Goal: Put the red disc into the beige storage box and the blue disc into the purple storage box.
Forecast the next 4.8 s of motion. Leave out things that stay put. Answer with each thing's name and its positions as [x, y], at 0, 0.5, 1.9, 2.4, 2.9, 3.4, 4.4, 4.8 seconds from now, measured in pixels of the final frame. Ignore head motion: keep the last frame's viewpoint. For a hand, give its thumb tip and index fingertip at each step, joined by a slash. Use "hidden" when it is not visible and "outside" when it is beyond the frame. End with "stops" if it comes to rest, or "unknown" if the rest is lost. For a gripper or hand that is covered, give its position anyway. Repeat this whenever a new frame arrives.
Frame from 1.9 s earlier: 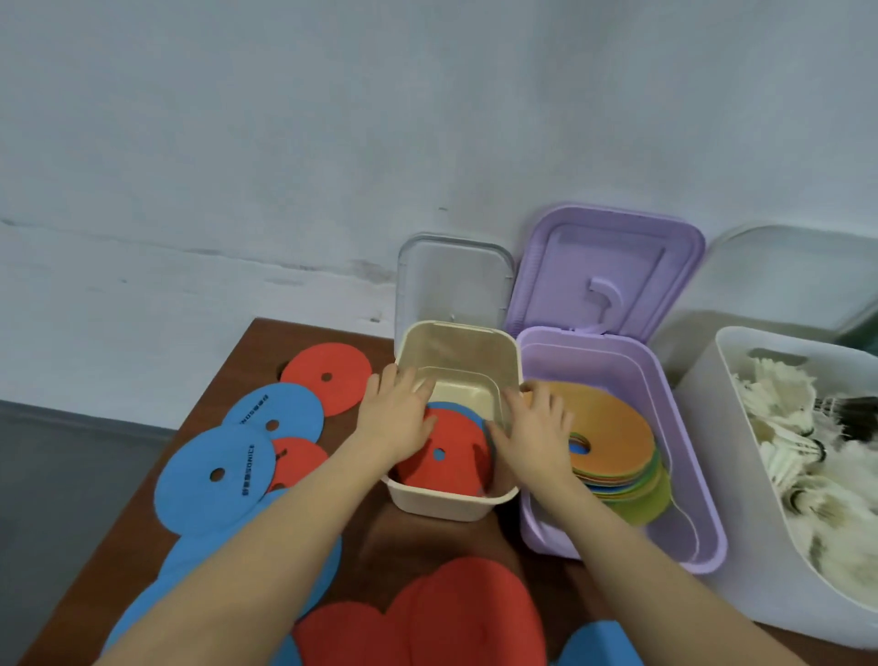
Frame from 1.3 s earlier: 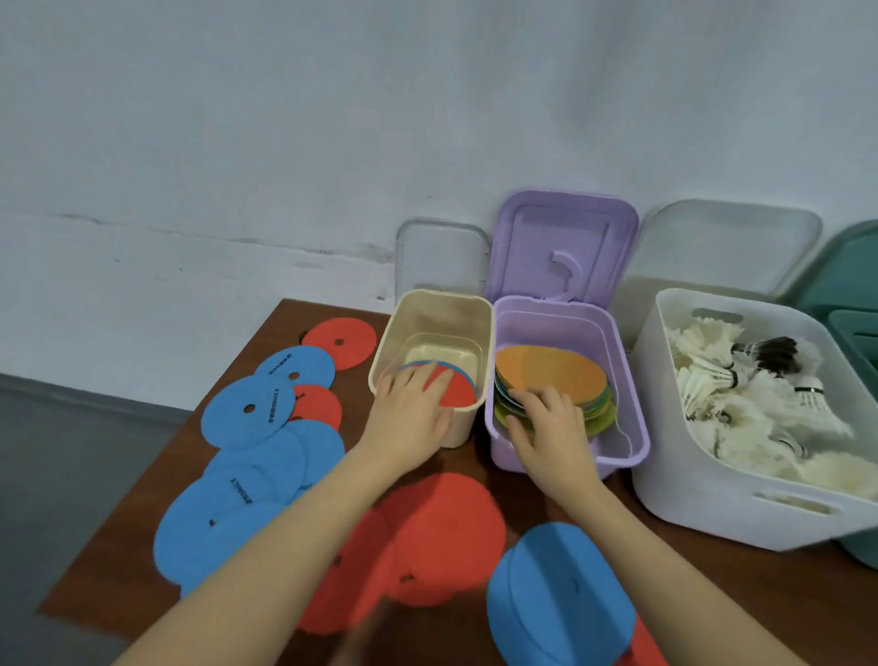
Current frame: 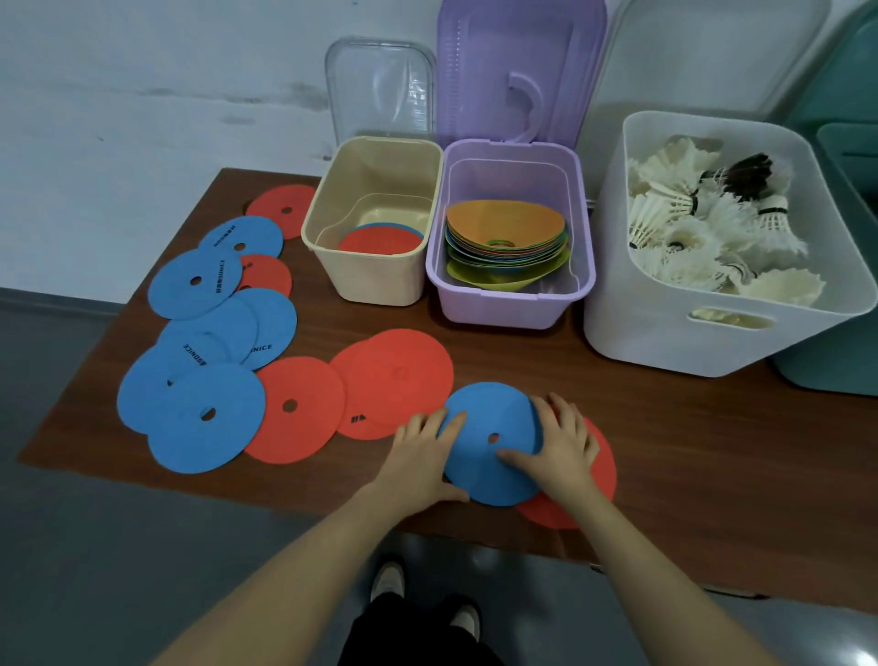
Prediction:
blue disc: [494, 441] [525, 438] [508, 457] [415, 334] [375, 190] [387, 254] [358, 238] [358, 238]
red disc: [571, 478] [546, 513] hidden hidden hidden hidden hidden hidden
red disc: [401, 372] [401, 372] [401, 372] [401, 372] [401, 372] [401, 372] [385, 367] [365, 376]
red disc: [359, 404] [359, 404] [359, 404] [359, 404] [359, 404] [359, 404] [391, 425] hidden
left hand: [468, 489]/[463, 403] [508, 496]/[488, 410] [501, 456]/[491, 378] [383, 327]/[366, 254] [344, 161]/[326, 95] [358, 200]/[360, 167] [346, 387]/[336, 338] [345, 414]/[335, 356]
right hand: [495, 444]/[532, 390] [532, 437]/[597, 418] [538, 446]/[542, 391] [438, 318]/[429, 262] [389, 158]/[382, 108] [386, 200]/[391, 181] [404, 375]/[444, 340] [382, 400]/[410, 348]

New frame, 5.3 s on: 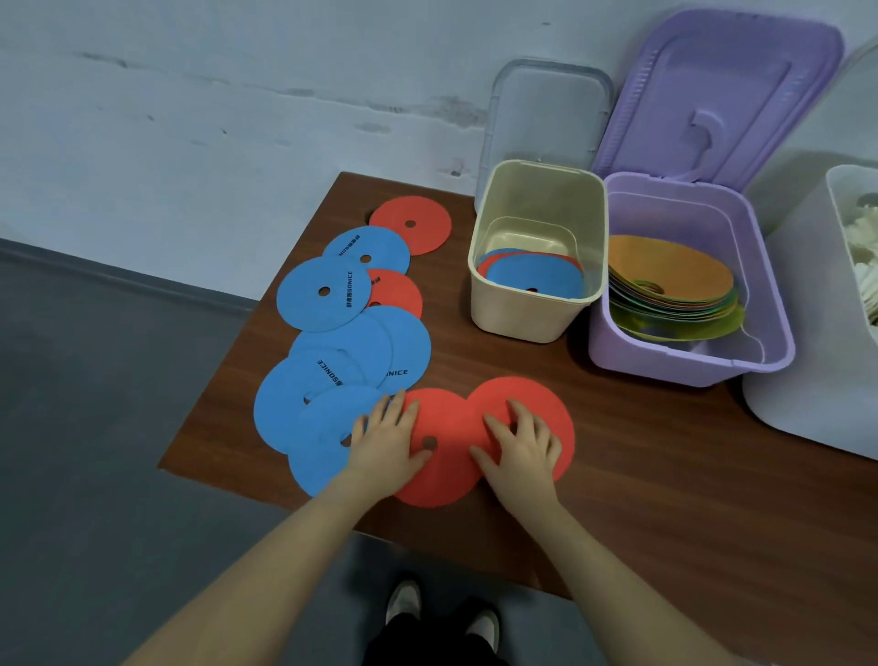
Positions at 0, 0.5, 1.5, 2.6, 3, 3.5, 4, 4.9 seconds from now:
red disc: [431, 445] [449, 433] [512, 434] [528, 281] [542, 233] [528, 270] stops
left hand: [433, 440]/[416, 391] [434, 444]/[426, 378] [490, 463]/[480, 391] [514, 288]/[492, 203] [528, 226]/[526, 161] [517, 228]/[520, 190] [463, 316]/[460, 270] [312, 445]/[306, 387]
right hand: [474, 447]/[485, 413] [493, 422]/[487, 394] [544, 448]/[560, 407] [585, 288]/[592, 233] [588, 235]/[593, 210] [583, 256]/[588, 229] [533, 333]/[531, 304] [365, 434]/[390, 393]

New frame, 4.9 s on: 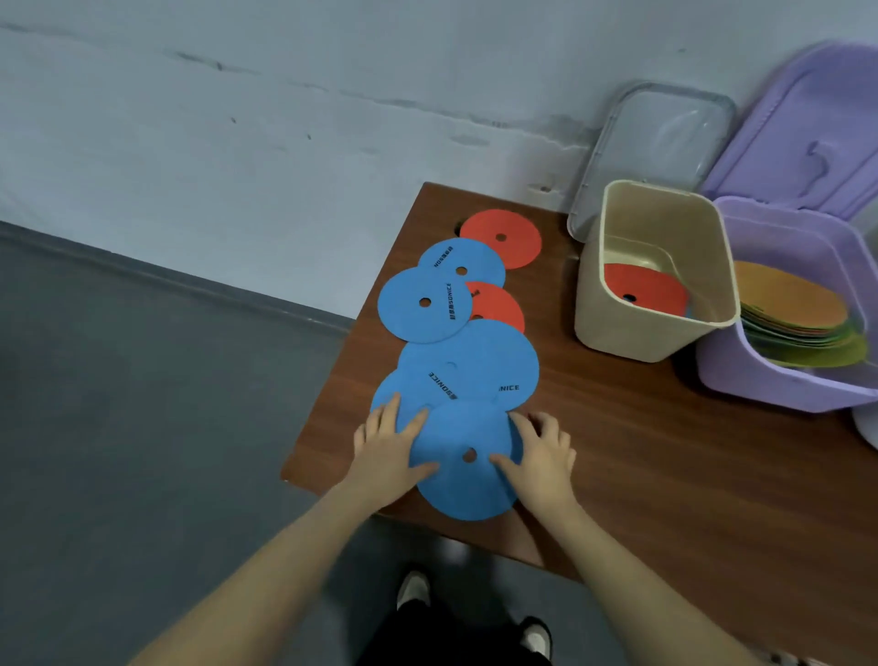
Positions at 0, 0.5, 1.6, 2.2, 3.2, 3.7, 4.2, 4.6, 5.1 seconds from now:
blue disc: [469, 456] [464, 436] [458, 396] [454, 394] [518, 373] [589, 319] [683, 243] [631, 307] [653, 303]
blue disc: [446, 363] [446, 363] [424, 351] hidden hidden hidden hidden hidden hidden
left hand: [439, 460]/[426, 400] [412, 431]/[413, 385] [414, 404]/[409, 354] [435, 395]/[415, 346] [484, 346]/[473, 282] [554, 279]/[569, 231] [685, 184]/[695, 154] [645, 247]/[648, 219] [553, 225]/[548, 203]
right hand: [491, 450]/[511, 409] [481, 424]/[491, 380] [482, 387]/[486, 352] [490, 375]/[500, 348] [540, 348]/[531, 319] [641, 288]/[646, 260] [760, 197]/[767, 175] [701, 252]/[706, 235] [616, 230]/[616, 214]

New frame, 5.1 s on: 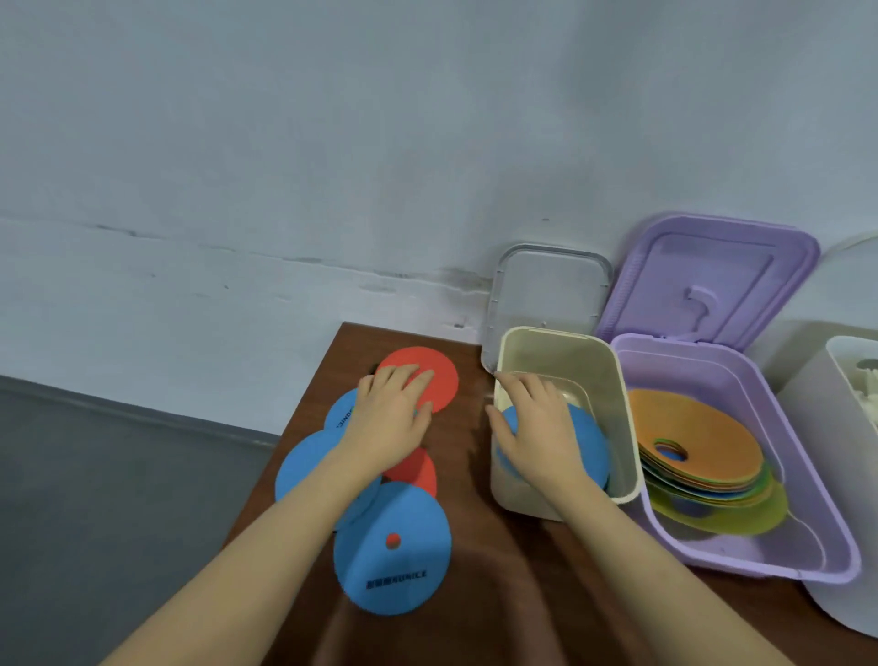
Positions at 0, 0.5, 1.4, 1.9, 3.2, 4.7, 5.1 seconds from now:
blue disc with black lettering: [322, 477] [328, 477] [388, 542] [378, 535] [379, 491] [515, 379] [554, 434]
red disc: [414, 472] [414, 472] [414, 472] [414, 472] [395, 437] [522, 312] [557, 376]
left hand: [429, 400]/[429, 370] [323, 486]/[314, 440] [355, 557]/[358, 488] [359, 530]/[369, 461] [357, 497]/[354, 437] [480, 360]/[492, 306] [540, 404]/[550, 359]
right hand: [490, 406]/[495, 382] [391, 498]/[431, 462] [392, 548]/[449, 523] [404, 537]/[411, 490] [398, 496]/[419, 454] [555, 353]/[558, 324] [596, 409]/[600, 391]

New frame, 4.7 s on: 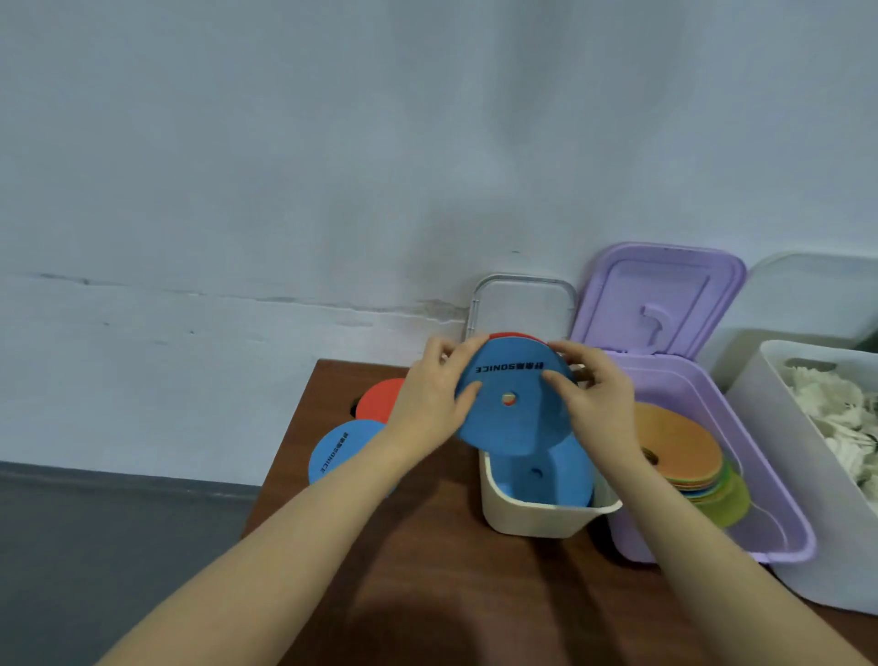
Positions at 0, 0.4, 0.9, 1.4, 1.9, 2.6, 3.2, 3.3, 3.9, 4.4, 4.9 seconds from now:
blue disc with black lettering: [510, 398] [544, 448] [537, 459] [537, 459] [537, 459] [537, 459] [537, 459] [537, 459] [537, 459] hidden hidden
red disc: [510, 335] [548, 391] hidden hidden hidden hidden hidden hidden hidden hidden hidden
blue disc with black lettering: [346, 453] [346, 453] [346, 453] [361, 455] [364, 461] [403, 415] [384, 409] [377, 403] [484, 376] [539, 458] [536, 457]
red disc: [380, 401] [380, 401] [380, 401] [380, 401] [380, 401] [428, 386] [380, 366] [372, 356] [482, 321] [535, 414] [525, 410]
left hand: [477, 383]/[484, 332] [529, 421]/[534, 377] [462, 408]/[459, 375] [347, 451]/[336, 419] [348, 470]/[342, 421] [379, 413]/[372, 379] [362, 414]/[350, 372] [355, 410]/[340, 365] [465, 378]/[449, 328] [533, 435]/[518, 387] [521, 345]/[513, 307]
right hand: [545, 371]/[546, 345] [581, 421]/[582, 403] [519, 404]/[516, 390] [385, 433]/[396, 410] [382, 465]/[399, 426] [427, 416]/[448, 403] [412, 410]/[412, 384] [405, 404]/[406, 375] [526, 382]/[526, 350] [581, 434]/[586, 417] [573, 347]/[570, 321]

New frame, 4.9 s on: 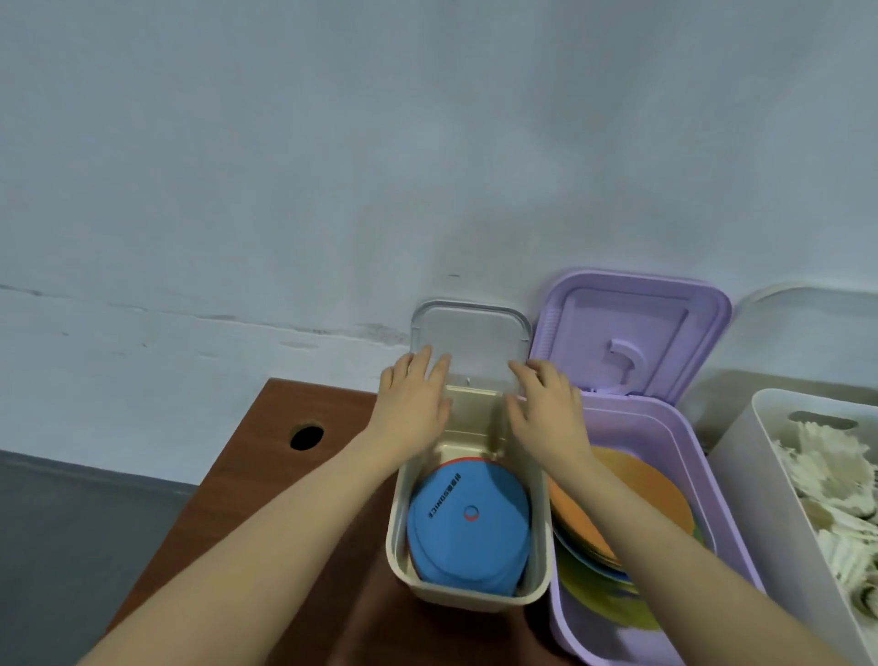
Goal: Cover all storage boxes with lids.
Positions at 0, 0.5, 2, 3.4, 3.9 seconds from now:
small grey-white box lid: [471, 349] [462, 349] [470, 401] [476, 486] [478, 483]
left hand: [449, 388]/[445, 342] [439, 337]/[426, 290] [414, 407]/[419, 389] [426, 589]/[412, 585] [453, 480]/[436, 435]
right hand: [511, 392]/[512, 360] [504, 371]/[509, 316] [540, 423]/[528, 403] [530, 604]/[529, 582] [518, 492]/[525, 448]

